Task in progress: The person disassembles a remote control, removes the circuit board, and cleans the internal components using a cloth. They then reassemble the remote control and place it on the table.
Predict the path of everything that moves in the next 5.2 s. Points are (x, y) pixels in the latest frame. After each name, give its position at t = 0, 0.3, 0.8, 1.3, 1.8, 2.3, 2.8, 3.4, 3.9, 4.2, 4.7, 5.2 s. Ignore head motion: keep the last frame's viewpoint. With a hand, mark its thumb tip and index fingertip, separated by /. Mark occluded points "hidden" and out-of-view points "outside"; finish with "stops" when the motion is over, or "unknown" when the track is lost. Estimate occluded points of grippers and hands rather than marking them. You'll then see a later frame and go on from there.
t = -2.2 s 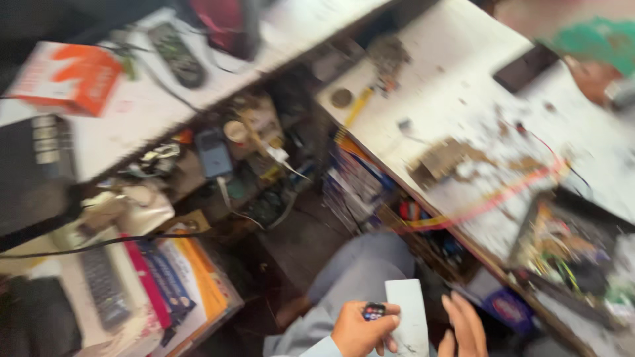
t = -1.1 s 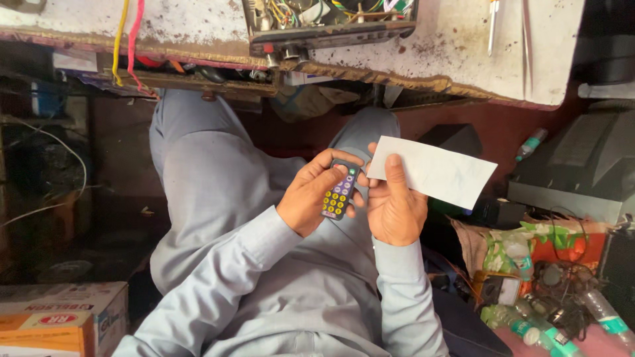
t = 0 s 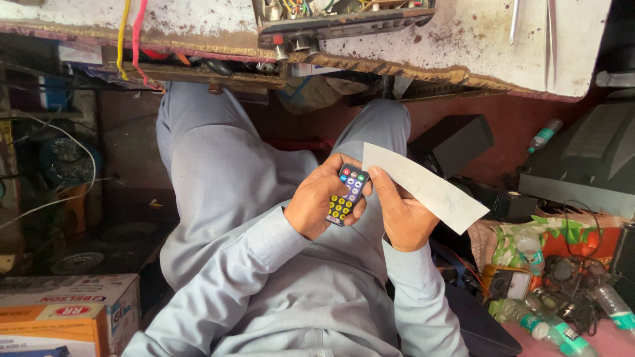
small black remote control body: (346, 195) (346, 195) (345, 195) (347, 196) (346, 193) (338, 190) (325, 192) (312, 187) (313, 190) (313, 185) (310, 185) (309, 188)
keypad membrane with coloured buttons: (346, 195) (346, 195) (345, 195) (347, 196) (345, 193) (338, 190) (325, 192) (311, 187) (311, 190) (312, 185) (309, 185) (308, 189)
white rectangular card: (426, 186) (421, 190) (414, 202) (415, 194) (419, 170) (406, 161) (388, 158) (380, 159) (378, 165) (370, 173) stops
left hand: (342, 189)/(359, 174) (342, 188)/(359, 172) (343, 188)/(356, 174) (347, 186)/(356, 174) (346, 180)/(352, 176) (342, 165)/(343, 169) (325, 157)/(324, 168) (308, 154)/(317, 169) (308, 155)/(316, 173) (306, 154)/(318, 169) (300, 151)/(318, 166) (300, 151)/(320, 174)
right hand: (376, 172)/(384, 161) (374, 171)/(380, 163) (372, 172)/(374, 169) (374, 173)/(379, 166) (371, 172)/(377, 161) (362, 168)/(367, 159) (347, 166)/(352, 151) (337, 171)/(342, 161) (337, 178)/(340, 166) (331, 186)/(333, 171) (328, 191)/(329, 175) (337, 183)/(338, 172)

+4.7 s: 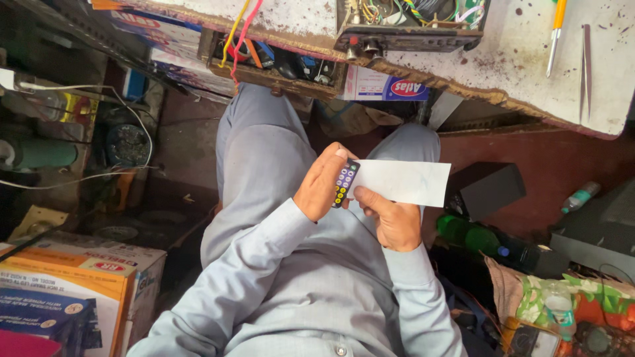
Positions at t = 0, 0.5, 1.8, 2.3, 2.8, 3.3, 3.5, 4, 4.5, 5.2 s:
small black remote control body: (344, 183) (343, 186) (346, 191) (346, 197) (346, 203) (347, 210) (348, 214) (339, 228) (333, 199) (328, 186)
keypad membrane with coloured buttons: (343, 183) (343, 186) (347, 190) (348, 196) (347, 203) (348, 210) (349, 214) (340, 228) (333, 199) (328, 186)
white rectangular card: (399, 182) (399, 180) (411, 186) (402, 182) (390, 182) (370, 179) (363, 193) (344, 216) (361, 187) (353, 178)
left hand: (341, 151)/(354, 168) (342, 150)/(355, 175) (358, 203)/(358, 184) (357, 211)/(354, 193) (358, 215)/(356, 194) (356, 221)/(367, 192) (356, 225)/(368, 199) (345, 239)/(350, 222) (332, 194)/(336, 193) (340, 202)/(334, 155)
right hand: (360, 192)/(363, 178) (370, 186)/(372, 177) (378, 189)/(381, 181) (378, 193)/(377, 182) (376, 200)/(372, 187) (371, 197)/(368, 189) (370, 202)/(368, 193) (357, 218)/(359, 212) (356, 208)/(354, 205) (347, 196)/(345, 194)

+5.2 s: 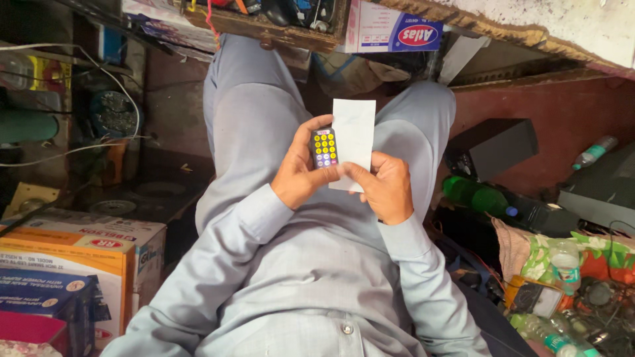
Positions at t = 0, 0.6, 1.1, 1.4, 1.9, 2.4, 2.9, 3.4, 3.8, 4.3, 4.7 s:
small black remote control body: (324, 154) (326, 166) (327, 174) (324, 175) (318, 177) (319, 175) (320, 170) (317, 153) (314, 139) (310, 121) (345, 126)
keypad membrane with coloured buttons: (324, 154) (326, 166) (327, 174) (323, 175) (317, 175) (318, 172) (317, 168) (314, 152) (312, 138) (309, 120) (338, 125)
white rectangular card: (352, 144) (345, 149) (344, 158) (340, 159) (336, 163) (337, 158) (390, 147) (286, 165) outside hidden hidden
left hand: (339, 171)/(330, 120) (329, 192)/(328, 127) (328, 198)/(324, 143) (333, 194)/(329, 153) (330, 192)/(326, 155) (328, 188)/(327, 150) (324, 184)/(323, 139) (324, 155)/(307, 118) (311, 147)/(285, 110) (327, 130)/(305, 97) (351, 143)/(339, 98)
right hand: (346, 164)/(344, 162) (345, 170)/(346, 167) (342, 176)/(346, 179) (340, 176)/(342, 181) (337, 177)/(334, 183) (340, 174)/(343, 181) (386, 165)/(390, 156) (299, 179)/(290, 148) (10, 206)/outside (273, 122)/(267, 112) (362, 143)/(366, 129)

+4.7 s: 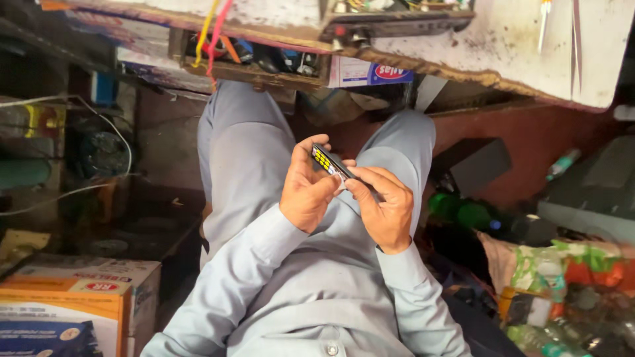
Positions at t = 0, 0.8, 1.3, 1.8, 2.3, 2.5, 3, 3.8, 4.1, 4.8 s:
small black remote control body: (332, 166) (341, 166) (345, 186) (341, 165) (320, 146) (313, 145) (344, 170) (349, 179) (361, 174) (362, 181)
keypad membrane with coloured buttons: (326, 165) (338, 170) (354, 194) (346, 185) (345, 188) (364, 193) (421, 175) (517, 106) (533, 101) (537, 96)
left hand: (339, 180)/(325, 139) (347, 180)/(326, 151) (347, 196)/(346, 175) (336, 161)/(354, 163) (303, 126)/(332, 128) (294, 122)/(329, 124) (323, 134)/(367, 156) (336, 143)/(376, 166) (348, 147)/(387, 157) (353, 157)/(390, 163)
right hand: (350, 181)/(353, 168) (364, 186)/(371, 179) (379, 195)/(370, 186) (379, 194)/(365, 182) (380, 205)/(371, 194) (399, 207)/(393, 206) (460, 184)/(462, 186) (533, 86)/(560, 52) (548, 96)/(555, 87) (390, 194)/(393, 183)

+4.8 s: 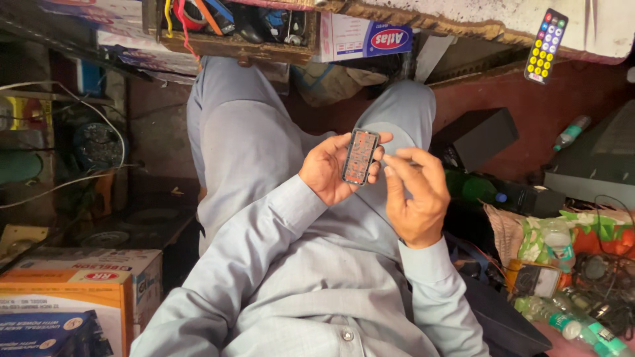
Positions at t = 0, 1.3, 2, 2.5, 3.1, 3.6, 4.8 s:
small black remote control body: (359, 157) (361, 161) (360, 155) (368, 140) (357, 17) outside (446, 94)
metal tweezers: (592, 18) (592, 18) (592, 18) outside hidden hidden (530, 150)
left hand: (349, 132)/(388, 136) (349, 136)/(388, 140) (349, 127)/(383, 131) (354, 111)/(391, 111) (393, 16)/outside outside (430, 71)/(467, 55)
right hand: (388, 167)/(390, 155) (418, 166)/(424, 147) (484, 137)/(489, 137) outside outside outside (550, 144)/(506, 139)

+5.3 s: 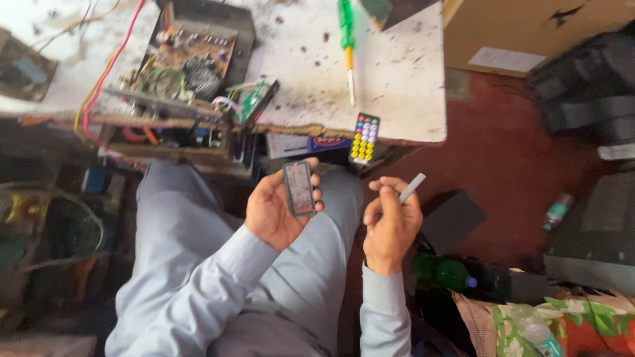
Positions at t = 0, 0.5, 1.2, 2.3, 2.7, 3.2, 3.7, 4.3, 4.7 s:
small black remote control body: (300, 187) (309, 178) (313, 182) (312, 185) (311, 184) (308, 184) (305, 184) (300, 176) (300, 176)
metal tweezers: (407, 193) (378, 211) (363, 209) (343, 213) (351, 207) (350, 200) (349, 196) (348, 187) (345, 190)
left hand: (282, 171)/(313, 162) (292, 160)/(325, 152) (295, 163)/(330, 156) (296, 164)/(330, 161) (295, 164)/(329, 161) (293, 163)/(326, 161) (290, 164)/(322, 160) (285, 156)/(316, 151) (282, 156)/(316, 151)
right hand: (387, 189)/(383, 183) (394, 192)/(370, 197) (350, 203)/(362, 194) (333, 205)/(337, 200) (338, 203)/(342, 193) (337, 196)/(340, 187) (337, 191)/(339, 180) (335, 184)/(338, 173) (331, 185)/(335, 175)

